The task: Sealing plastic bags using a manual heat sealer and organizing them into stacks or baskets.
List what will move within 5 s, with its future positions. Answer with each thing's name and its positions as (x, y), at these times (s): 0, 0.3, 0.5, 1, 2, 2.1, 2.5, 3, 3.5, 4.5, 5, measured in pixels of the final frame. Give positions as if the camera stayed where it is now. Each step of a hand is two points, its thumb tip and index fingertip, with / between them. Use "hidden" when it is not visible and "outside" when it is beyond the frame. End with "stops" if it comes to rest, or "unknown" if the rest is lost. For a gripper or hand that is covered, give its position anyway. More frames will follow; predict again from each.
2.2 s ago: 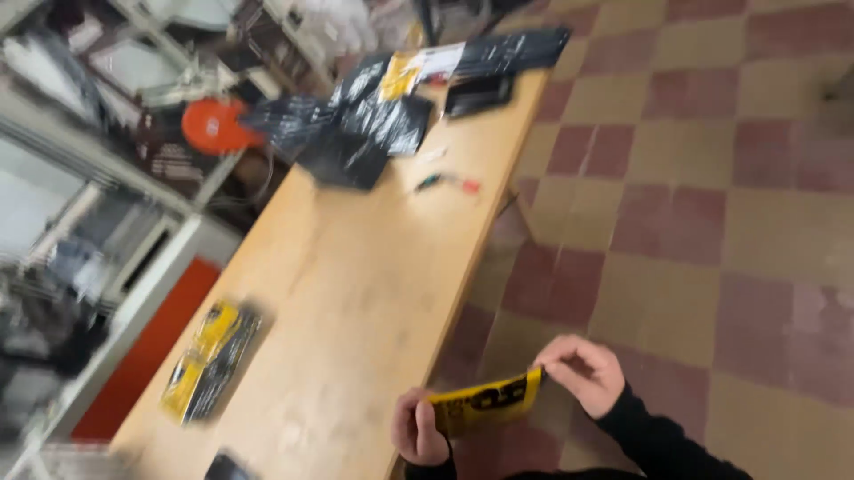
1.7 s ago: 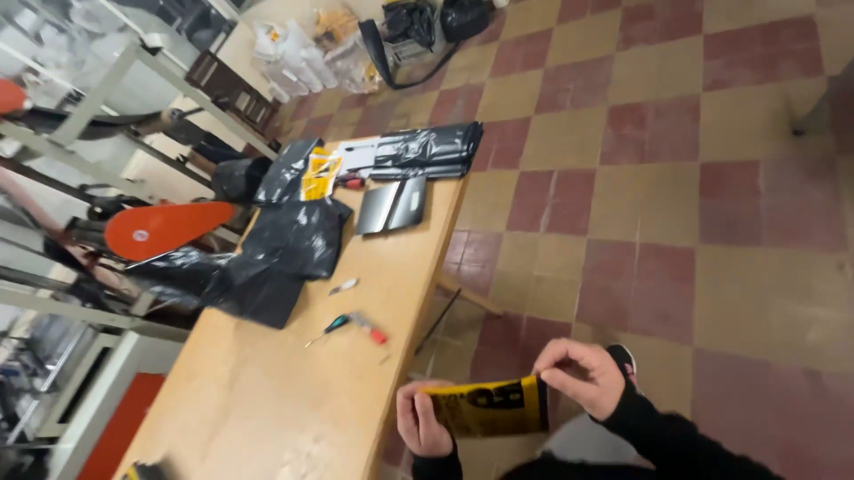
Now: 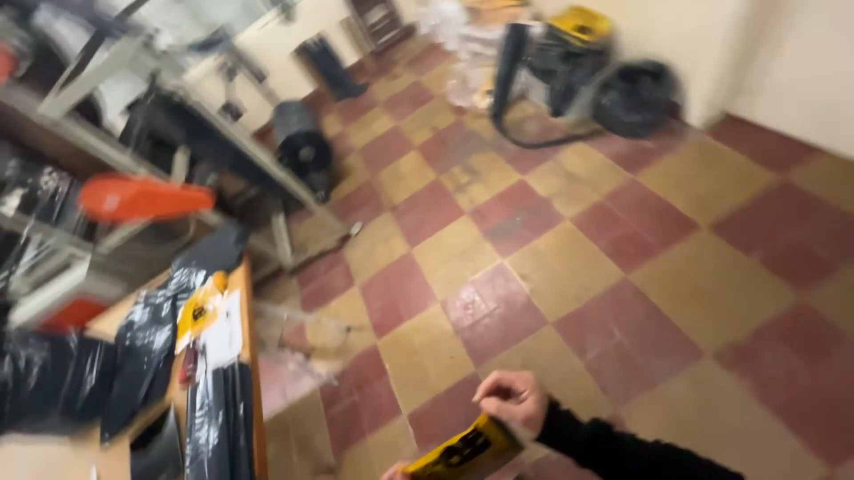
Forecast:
yellow pack of garbage bags: (463, 453) (543, 448) (600, 460) (633, 391) (263, 400) (236, 409) (180, 409) (182, 393) (179, 394) (144, 404) (144, 404)
left hand: (414, 463)/(408, 460) outside/(496, 479) outside (640, 474)/(634, 469) (233, 433)/(234, 433) (203, 436)/(205, 437) (146, 414)/(150, 417) (153, 391)/(146, 401) (154, 390)/(151, 399) outside outside
right hand: (487, 398)/(484, 398) (554, 374)/(553, 374) (609, 372)/(607, 374) (585, 311)/(585, 313) (279, 349)/(279, 350) (246, 355)/(244, 354) (186, 353)/(187, 346) (181, 344)/(181, 343) (140, 356)/(149, 343) unknown

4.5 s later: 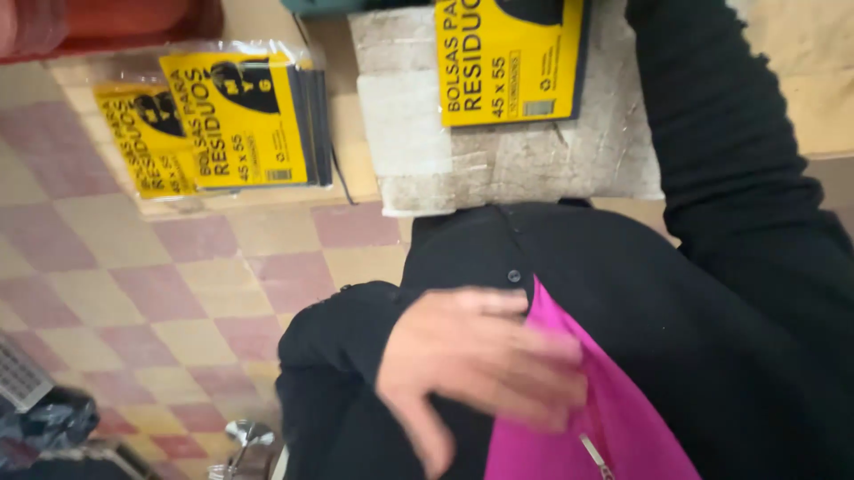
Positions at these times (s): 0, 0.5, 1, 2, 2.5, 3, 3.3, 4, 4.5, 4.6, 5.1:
yellow pack of garbage bags: (514, 56) (514, 56) (514, 56) (567, 100) (578, 130) (553, 76) (529, 33) (530, 23) (531, 20) (534, 16) (530, 28)
yellow pack of garbage bags: (237, 120) (237, 120) (296, 107) (286, 92) stops
left hand: (449, 446)/(524, 376) outside (254, 88)/(220, 83) (497, 64)/(486, 24) (520, 67)/(496, 74) (470, 32)/(467, 18) outside outside outside outside outside

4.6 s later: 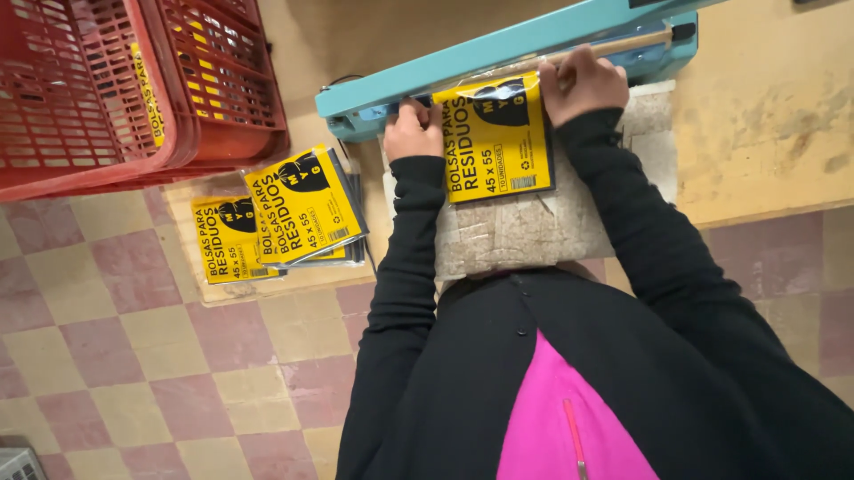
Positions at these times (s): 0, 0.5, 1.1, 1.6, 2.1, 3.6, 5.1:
teal heat sealer arm: (514, 44) (519, 60) (526, 74) (528, 79) (526, 73) (528, 63) (548, 60)
yellow pack of garbage bags: (495, 137) (496, 143) (502, 152) (502, 152) (502, 152) (735, 181) (740, 180)
yellow pack of garbage bags: (304, 207) (304, 207) (304, 207) (309, 223) (296, 218) (497, 231) (501, 159)
left hand: (438, 108)/(423, 120) (437, 115)/(425, 126) (434, 140)/(415, 148) (280, 217)/(247, 224) (252, 231)/(247, 231) (425, 220)/(426, 215) (442, 126)/(434, 125)
right hand: (541, 67)/(560, 82) (484, 39)/(514, 23) (499, 66)/(538, 43) (495, 76)/(533, 60) (484, 68)/(526, 47) (673, 154)/(704, 130) (506, 38)/(524, 23)

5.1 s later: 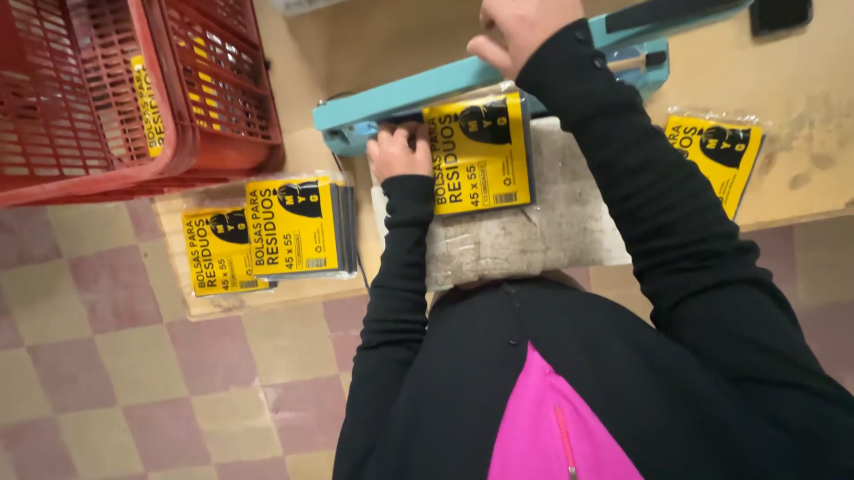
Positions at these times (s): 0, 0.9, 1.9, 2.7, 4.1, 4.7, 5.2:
teal heat sealer arm: (520, 60) (489, 104) (501, 94) (516, 93) (516, 93) (501, 99) (490, 99)
yellow pack of garbage bags: (478, 152) (470, 172) (470, 172) (580, 168) (706, 180) stops
yellow pack of garbage bags: (294, 225) (289, 241) (255, 250) (324, 261) (471, 175) (458, 173) (461, 168)
left hand: (423, 124)/(415, 123) (273, 228)/(240, 226) (225, 263)/(199, 258) (278, 277)/(251, 268) (424, 151)/(411, 149) (407, 154)/(399, 155) (410, 156)/(403, 159)
right hand: (481, 36)/(497, 23) (499, 91)/(510, 84) (480, 74)/(489, 71) (616, 161)/(638, 151) (524, 142)/(524, 128) (462, 90)/(480, 72) (467, 90)/(484, 74)

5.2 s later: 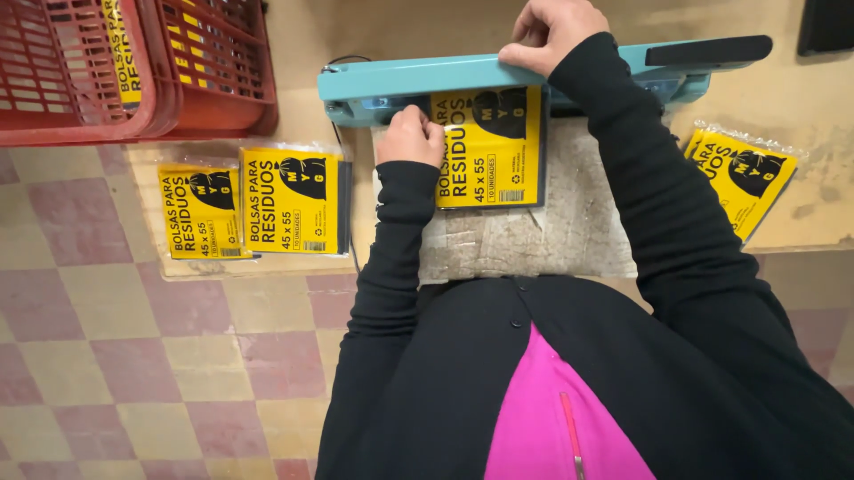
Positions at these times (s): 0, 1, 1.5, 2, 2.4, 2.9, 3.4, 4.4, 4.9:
teal heat sealer arm: (536, 68) (541, 64) (561, 56) (624, 57) (624, 57) (624, 57) (624, 57) (539, 73) (550, 63)
yellow pack of garbage bags: (488, 147) (488, 147) (488, 147) (495, 125) (701, 150) (749, 176) stops
yellow pack of garbage bags: (291, 201) (293, 201) (289, 196) (274, 211) (374, 217) (505, 172) (508, 140) stops
yellow pack of garbage bags: hidden hidden hidden (324, 203) (324, 203) (324, 203) (324, 203) (324, 203) (306, 195)
left hand: (430, 123)/(422, 126) (240, 191)/(233, 194) (243, 188)/(230, 192) (238, 221)/(218, 211) (313, 249)/(304, 243) (443, 157)/(436, 148) (452, 97)/(437, 102) (410, 121)/(397, 135) (268, 182)/(253, 185)
right hand: (504, 54)/(524, 37) (504, 61)/(526, 56) (505, 34)/(521, 23) (529, 108)/(556, 94) (729, 152)/(754, 133) (562, 140)/(558, 122) (565, 95)/(572, 81) (525, 53)/(546, 40) (530, 49)/(545, 40)

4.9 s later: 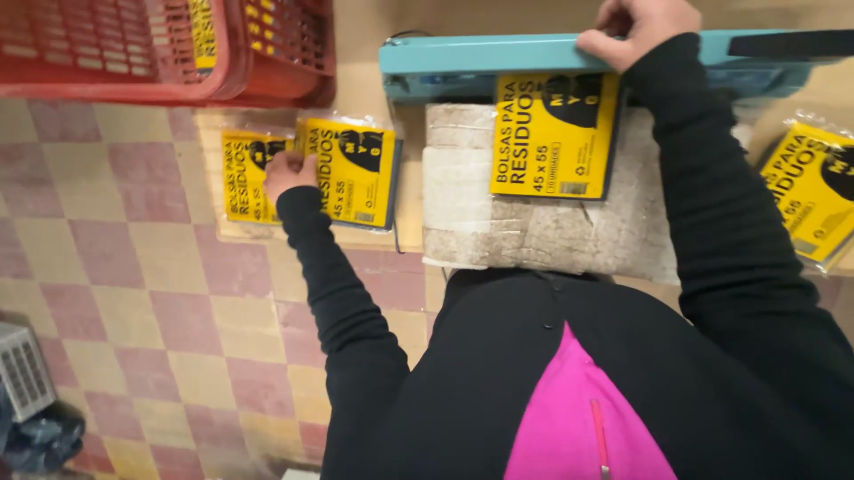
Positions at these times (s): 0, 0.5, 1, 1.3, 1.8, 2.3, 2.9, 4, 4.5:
teal heat sealer arm: (607, 52) (622, 48) (679, 41) (679, 41) (679, 41) (679, 41) (647, 32) (607, 46) (627, 44)
yellow pack of garbage bags: (554, 136) (554, 136) (576, 127) (633, 132) (816, 180) stops
yellow pack of garbage bags: (347, 173) (332, 167) (338, 209) (421, 204) (538, 197) (559, 127) (566, 120) (557, 126) (557, 126)
left hand: (313, 158)/(299, 160) (287, 163)/(278, 162) (301, 216)/(287, 207) (360, 216)/(349, 207) (471, 194)/(463, 175) (509, 104)/(499, 87) (514, 101)/(508, 79) (305, 157)/(288, 161) (309, 151)/(302, 154)
right hand: (588, 39)/(604, 31) (582, 27)/(604, 21) (610, 110)/(658, 86) (673, 127)/(700, 113) (715, 154)/(745, 122) (609, 76)/(646, 45) (592, 19)/(623, 2) (589, 37)/(605, 32) (590, 21)/(611, 13)

